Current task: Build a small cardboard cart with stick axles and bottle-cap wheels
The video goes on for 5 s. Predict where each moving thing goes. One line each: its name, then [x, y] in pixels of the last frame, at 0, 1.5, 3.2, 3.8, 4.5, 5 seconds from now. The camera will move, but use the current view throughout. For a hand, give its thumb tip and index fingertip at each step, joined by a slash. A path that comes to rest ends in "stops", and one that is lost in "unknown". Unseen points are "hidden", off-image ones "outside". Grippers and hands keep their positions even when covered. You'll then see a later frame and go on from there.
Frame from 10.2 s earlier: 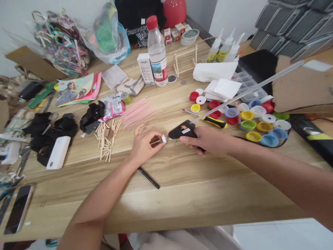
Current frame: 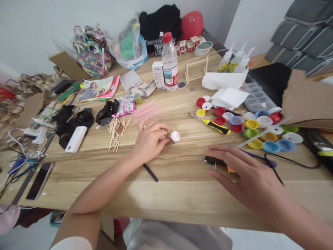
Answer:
stick axle assembly with white cap wheels: [169, 135] [152, 131] [150, 129] [173, 134] [167, 135] [170, 140]
left hand: [167, 138]/[169, 140] [146, 129]/[149, 134] [148, 128]/[150, 132] [170, 132]/[172, 137] [136, 133]/[141, 132] [137, 135]/[141, 134]
right hand: [211, 165]/[198, 155] [172, 161]/[165, 146] unknown

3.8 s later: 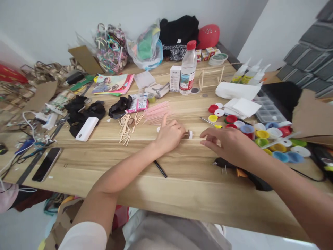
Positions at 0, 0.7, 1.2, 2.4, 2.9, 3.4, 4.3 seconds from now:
stick axle assembly with white cap wheels: [184, 135] [178, 135] [180, 140] [180, 151] [180, 135] [181, 143] [183, 141]
left hand: [181, 133]/[182, 137] [149, 129]/[153, 129] [149, 132]/[152, 131] [150, 135]/[154, 135] [149, 135]/[154, 135] [151, 136]/[155, 137] [170, 144]/[174, 136]
right hand: [199, 140]/[198, 143] [180, 142]/[175, 136] [181, 147]/[177, 136] [186, 151]/[179, 152] [182, 134]/[182, 138] [186, 140]/[183, 145] [196, 141]/[190, 136]

